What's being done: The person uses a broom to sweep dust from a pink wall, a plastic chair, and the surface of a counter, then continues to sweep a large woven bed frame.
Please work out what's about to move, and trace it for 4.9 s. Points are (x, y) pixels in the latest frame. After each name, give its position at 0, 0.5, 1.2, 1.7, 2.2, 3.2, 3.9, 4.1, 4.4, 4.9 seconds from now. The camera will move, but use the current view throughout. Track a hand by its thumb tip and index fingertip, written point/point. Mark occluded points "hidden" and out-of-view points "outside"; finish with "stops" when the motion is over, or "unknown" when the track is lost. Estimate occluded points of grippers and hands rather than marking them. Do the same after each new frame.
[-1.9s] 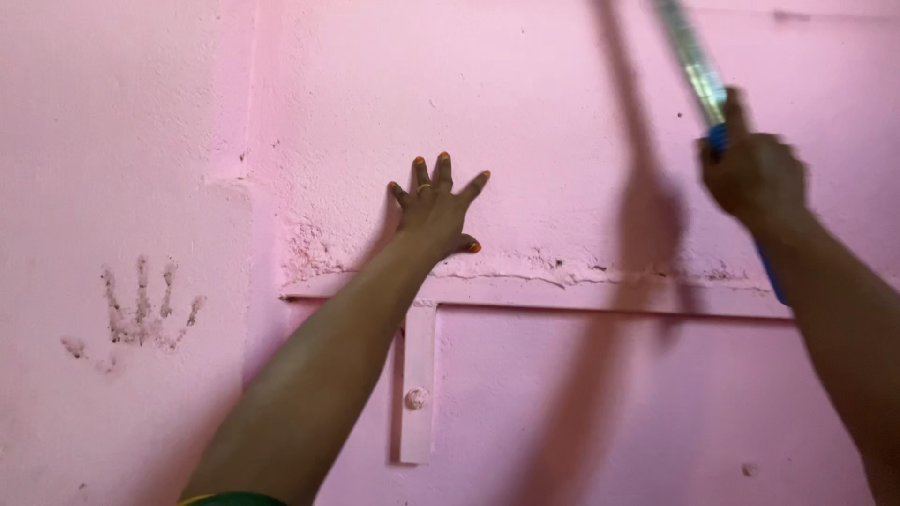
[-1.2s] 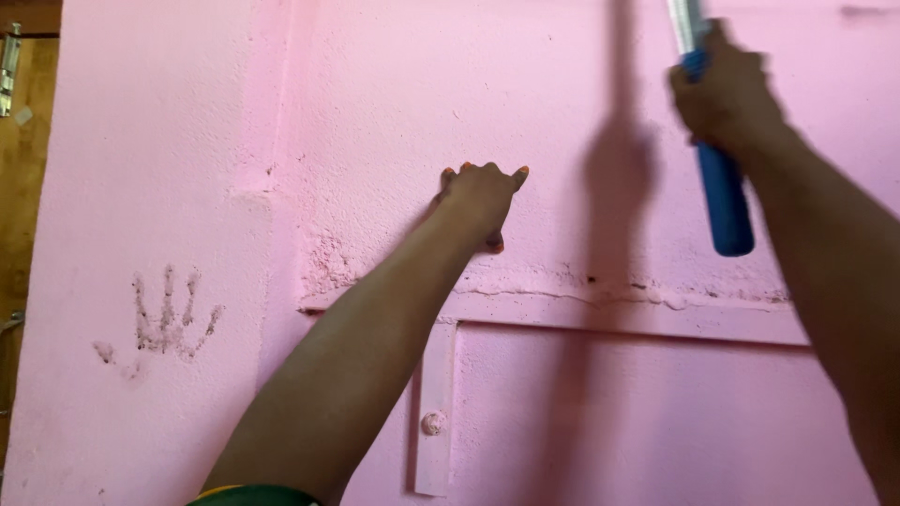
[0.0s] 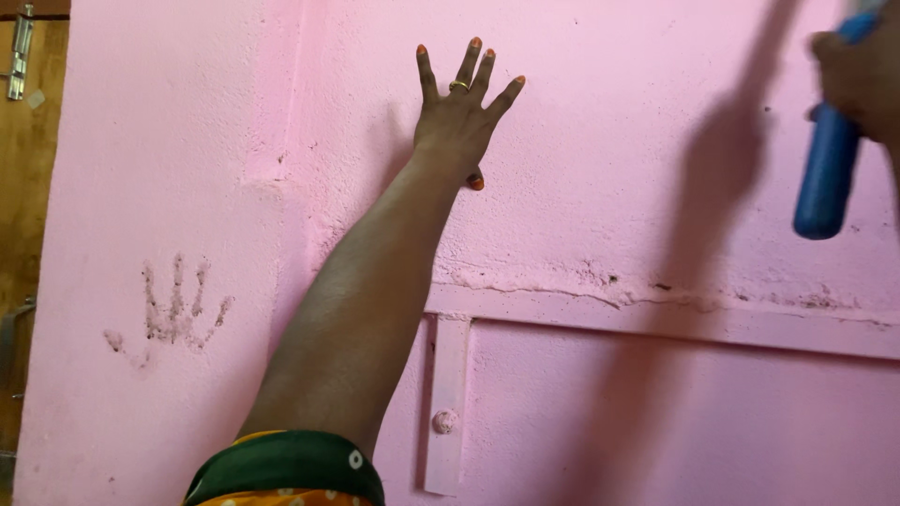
grass broom with blue handle: (861, 20) (522, 31) outside (538, 199) outside outside outside outside outside outside
left hand: (469, 193)/(520, 78) (477, 193)/(492, 95) (494, 191)/(493, 138) (510, 272)/(501, 215) (472, 333)/(480, 268) outside/(666, 482) outside outside outside outside
right hand: (801, 64)/(850, 37) (573, 104)/(575, 38) (897, 156)/outside (637, 396)/(665, 323) outside outside outside outside outside unknown

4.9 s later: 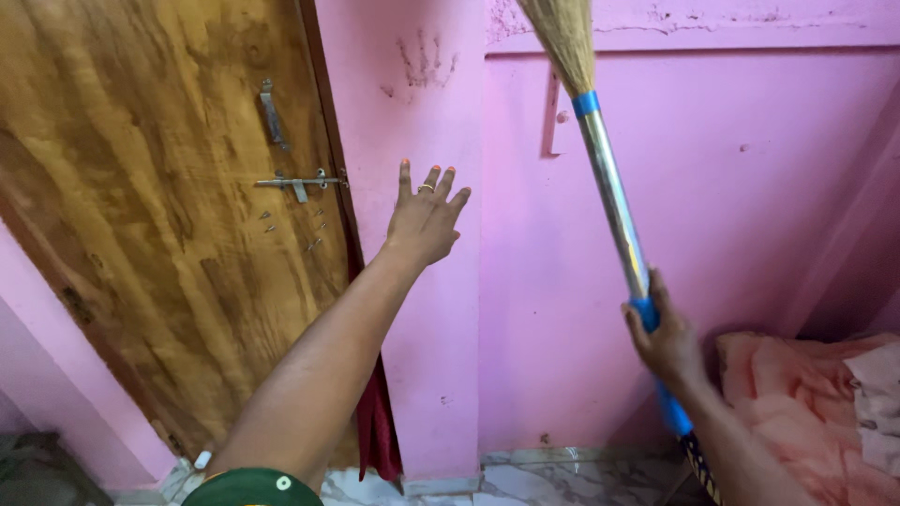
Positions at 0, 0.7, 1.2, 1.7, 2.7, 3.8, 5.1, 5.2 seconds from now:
grass broom with blue handle: (599, 148) (637, 204) (612, 213) (619, 121) (458, 432) (610, 453) (644, 402) (629, 421)
left hand: (455, 235)/(466, 190) (444, 264)/(446, 210) (512, 298)/(515, 238) (472, 327)/(474, 266) outside/(387, 446) outside outside outside
right hand: (627, 306)/(657, 263) (694, 323)/(716, 278) (725, 350)/(729, 293) (655, 262)/(680, 203) outside outside outside outside

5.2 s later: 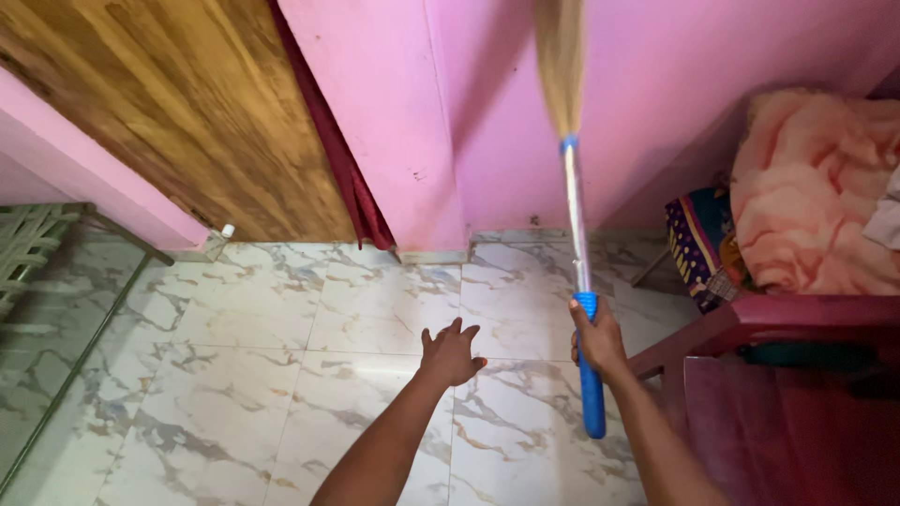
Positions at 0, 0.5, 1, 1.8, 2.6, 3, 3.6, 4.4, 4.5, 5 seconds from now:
grass broom with blue handle: (574, 180) (578, 315) (496, 295) (543, 292) (472, 299) (368, 324) (401, 396) outside outside (641, 422)
left hand: (483, 363)/(475, 326) (473, 371)/(462, 336) (460, 375)/(448, 340) (394, 369)/(383, 338) (318, 358)/(314, 328) (347, 364)/(347, 325) (447, 479)/(465, 451) outside outside outside/(808, 495)
right hand: (572, 310)/(578, 318) (586, 377)/(582, 399) (522, 350)/(525, 348) (527, 333)/(530, 342) (457, 333)/(462, 344) (400, 377)/(412, 364) outside/(461, 465) outside outside outside

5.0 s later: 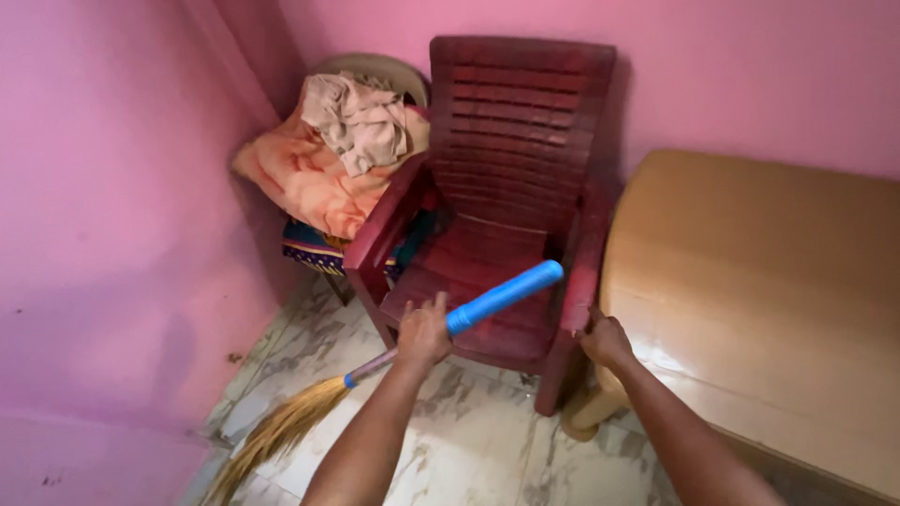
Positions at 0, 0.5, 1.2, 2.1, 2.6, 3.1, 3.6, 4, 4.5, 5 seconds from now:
grass broom with blue handle: (373, 367) (319, 316) (384, 260) (369, 276) (277, 348) (271, 367) (335, 319) (266, 363) (240, 412) outside
maroon plastic armchair: (495, 232) (489, 224) (493, 226) (492, 232) (481, 258) (475, 268) (466, 267) (467, 273) (457, 307) (440, 355)
left hand: (445, 328)/(443, 295) (377, 287)/(370, 247) (382, 273)/(360, 236) (368, 288)/(357, 245) (337, 313)/(338, 275) (329, 332)/(332, 289) (337, 327)/(327, 282) (324, 337)/(326, 291) (302, 374)/(309, 336) (268, 446)/(278, 403)
right hand: (575, 333)/(592, 305) (563, 322)/(588, 296) (563, 310)/(587, 274) (571, 319)/(585, 286) (553, 358)/(566, 329) (548, 389)/(570, 356) (544, 380)/(571, 362) (544, 392)/(587, 378) (539, 440)/(581, 426) outside/(584, 493)

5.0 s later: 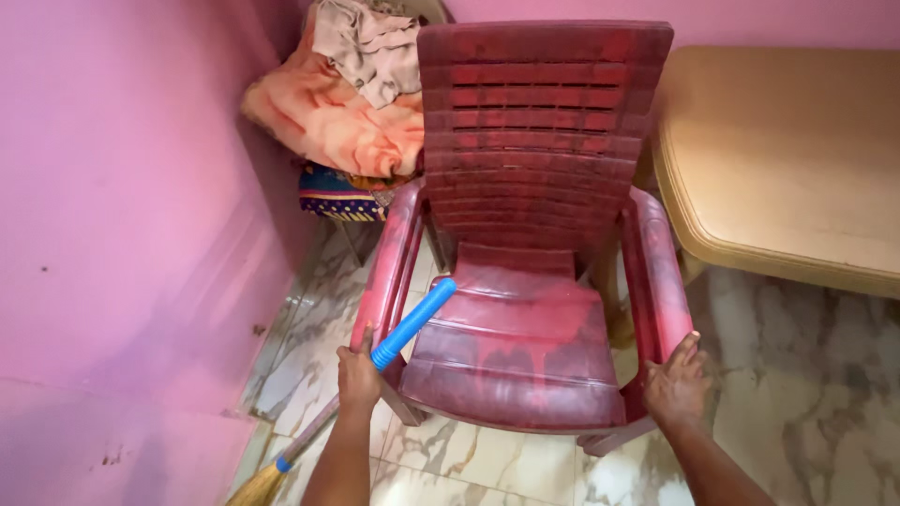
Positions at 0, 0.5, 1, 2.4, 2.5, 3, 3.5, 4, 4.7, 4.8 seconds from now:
grass broom with blue handle: (308, 434) outside outside (604, 473) (661, 466) outside outside outside outside outside
maroon plastic armchair: (517, 256) (520, 304) (527, 334) (531, 349) stops
left hand: (365, 367)/(367, 323) (356, 437)/(358, 385) (354, 466)/(351, 430) outside outside outside outside outside outside outside
right hand: (651, 365)/(697, 336) (667, 439)/(725, 412) (677, 496)/(726, 463) outside outside outside outside outside outside outside

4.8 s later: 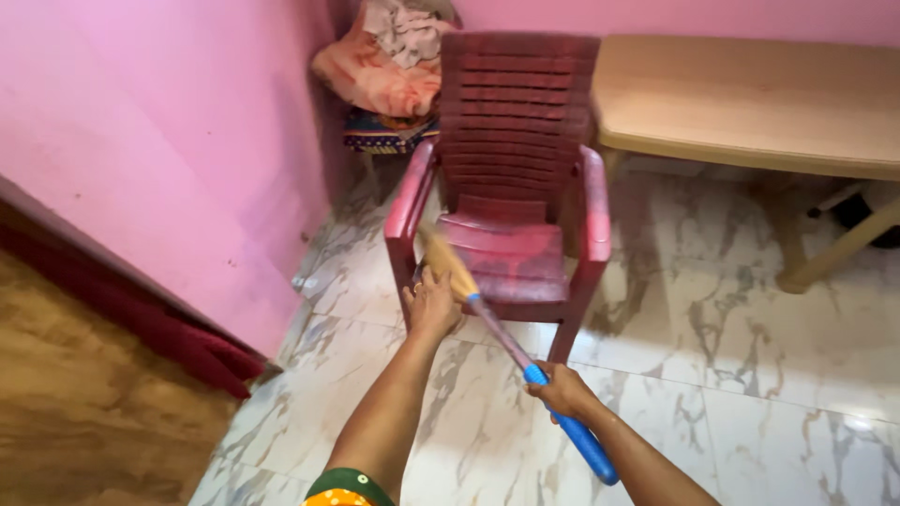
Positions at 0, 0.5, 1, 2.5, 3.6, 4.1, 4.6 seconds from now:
grass broom with blue handle: (491, 319) (564, 332) (589, 336) (511, 313) (495, 394) (538, 454) outside
left hand: (458, 307)/(447, 270) (458, 326)/(441, 284) (434, 338)/(418, 294) (368, 365)/(354, 326) (448, 389)/(446, 348) (522, 416)/(523, 372) outside
right hand: (528, 387)/(531, 366) (569, 400)/(575, 392) (593, 396)/(600, 392) (539, 392)/(552, 369) outside/(557, 458) outside outside

